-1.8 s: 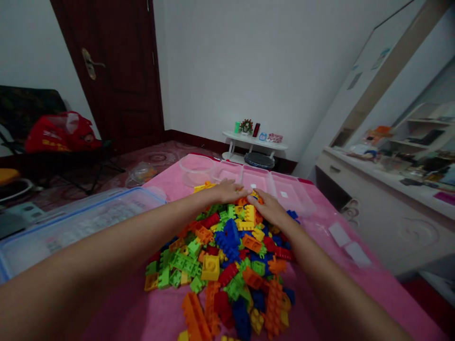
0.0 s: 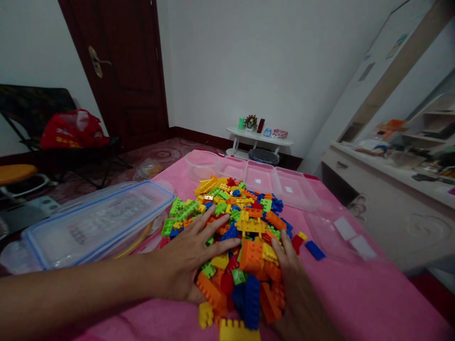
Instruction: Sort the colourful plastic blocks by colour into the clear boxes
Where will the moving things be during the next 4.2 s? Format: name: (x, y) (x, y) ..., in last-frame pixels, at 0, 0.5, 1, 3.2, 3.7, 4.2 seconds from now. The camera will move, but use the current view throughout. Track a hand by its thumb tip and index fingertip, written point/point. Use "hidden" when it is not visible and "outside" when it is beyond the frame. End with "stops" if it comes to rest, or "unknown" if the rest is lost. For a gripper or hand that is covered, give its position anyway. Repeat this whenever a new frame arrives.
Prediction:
pile of colourful plastic blocks: (235, 237) (236, 234) (237, 228) (247, 243) stops
left hand: (210, 307)/(237, 243) (245, 229)/(250, 188) (159, 258)/(188, 214) (272, 219)/(267, 202) (272, 217)/(266, 203) (269, 215)/(266, 203)
right hand: (260, 292)/(277, 244) (259, 206)/(264, 188) (233, 325)/(212, 312) unknown

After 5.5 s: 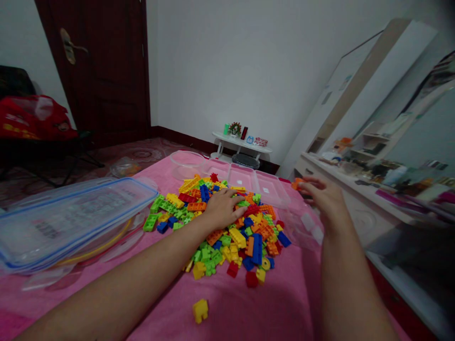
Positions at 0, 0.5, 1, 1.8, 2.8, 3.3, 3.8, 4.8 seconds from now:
wide orange block: (298, 184) (297, 200) (295, 214) stops
small green block: hidden hidden hidden (257, 198) (243, 196) (254, 198) (236, 172) (236, 172)
left hand: (247, 208)/(245, 199) (246, 208)/(245, 199) (247, 208)/(245, 199) (239, 206)/(242, 198) (246, 189)/(242, 199) (246, 197)/(247, 193) (235, 208)/(240, 195) (242, 184)/(245, 186)
right hand: (297, 181)/(299, 176) (272, 227)/(274, 224) unknown

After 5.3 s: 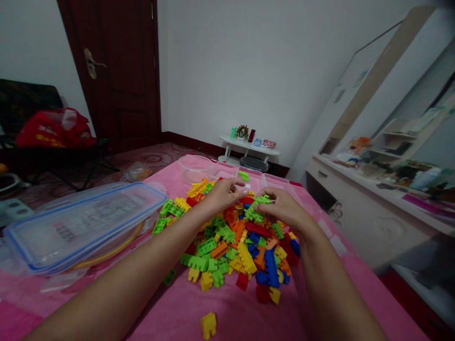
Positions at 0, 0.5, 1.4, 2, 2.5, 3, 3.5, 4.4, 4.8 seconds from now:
green block: (263, 200) (243, 185) stops
bunch of orange blocks: hidden hidden (269, 190) (256, 196) (252, 204) (251, 208) hidden hidden hidden
bunch of red blocks: hidden hidden hidden hidden hidden hidden hidden (272, 205) (257, 229)
left hand: (249, 193)/(246, 187) (217, 236)/(230, 227) (236, 201)/(224, 206) (223, 216)/(234, 214) (225, 207)/(234, 204) (241, 201)/(249, 199) (219, 184)/(219, 171) (226, 210)/(231, 210) (230, 212)/(231, 213)
right hand: (256, 208)/(258, 204) (261, 197)/(264, 185) (262, 193)/(267, 194) (257, 195)/(260, 203) (252, 207)/(256, 210) (252, 208)/(250, 207) unknown

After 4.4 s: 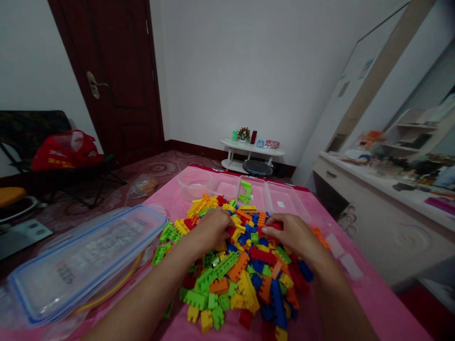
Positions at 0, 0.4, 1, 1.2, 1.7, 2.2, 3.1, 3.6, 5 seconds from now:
bunch of red blocks: (274, 225) (259, 254) (257, 215) (247, 221) (232, 202) (220, 166) hidden hidden hidden
left hand: (226, 233)/(231, 232) (230, 235)/(232, 235) (235, 215)/(243, 217) (248, 218)/(251, 219) (234, 201)/(231, 206) (221, 164)/(219, 169) (234, 195)/(229, 188) (222, 218)/(224, 205) (222, 232)/(223, 235)
right hand: (264, 229)/(266, 227) (264, 269)/(257, 248) (257, 225)/(259, 228) (249, 228)/(251, 231) (246, 244)/(243, 234) (249, 240)/(243, 234) (255, 236)/(251, 231) (258, 225)/(255, 219) (249, 227)/(250, 229)

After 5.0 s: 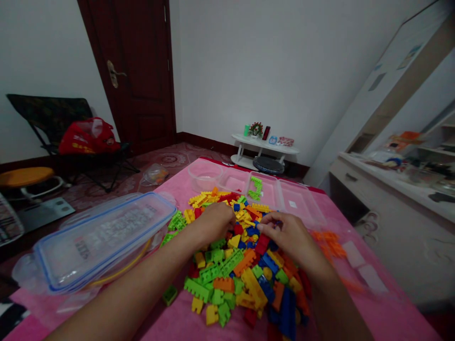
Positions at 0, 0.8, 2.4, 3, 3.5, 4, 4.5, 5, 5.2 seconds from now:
bunch of red blocks: (232, 225) (227, 205) (237, 167) (238, 182) stops
long yellow blocks: hidden hidden hidden hidden hidden (254, 207) (290, 203) (288, 196) (294, 200)
left hand: (231, 226)/(231, 230) (228, 211)/(231, 205) (246, 159)/(243, 163) (205, 206)/(200, 199) (203, 201)/(202, 200) (250, 212)/(252, 213) (252, 218)/(254, 218) (251, 226)/(253, 227) (250, 225)/(253, 227)
right hand: (260, 225)/(260, 226) (256, 219)/(255, 221) (280, 203)/(277, 200) (262, 219)/(255, 212) (247, 236)/(239, 218) (251, 216)/(251, 197) (287, 204)/(285, 205) (292, 205)/(291, 199) (287, 215)/(284, 214)

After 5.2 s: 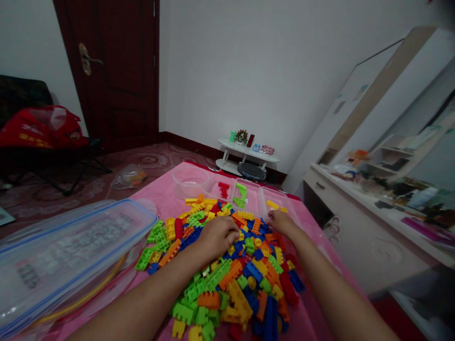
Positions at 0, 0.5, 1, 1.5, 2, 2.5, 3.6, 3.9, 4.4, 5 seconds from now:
bunch of yellow blocks: hidden hidden hidden (251, 225) (240, 233) (236, 233) (281, 219) (281, 219) (281, 219) hidden
small yellow blocks: hidden hidden hidden hidden hidden hidden (234, 231) (242, 227) (237, 226) hidden
left hand: (237, 234)/(239, 236) (239, 240)/(241, 234) (231, 222)/(233, 222) (221, 249)/(227, 244) (224, 244)/(233, 237) (221, 237)/(227, 234) (231, 235)/(233, 227) (227, 217)/(228, 212) (218, 207)/(224, 205) (204, 218)/(201, 211)
right hand: (269, 222)/(267, 221) (260, 222)/(256, 215) (249, 227)/(240, 211) (256, 229)/(253, 221) (240, 237)/(235, 223) (235, 239)/(230, 226) (234, 238)/(231, 227) (241, 234)/(238, 227) (238, 232)/(237, 230) (259, 210)/(257, 207)

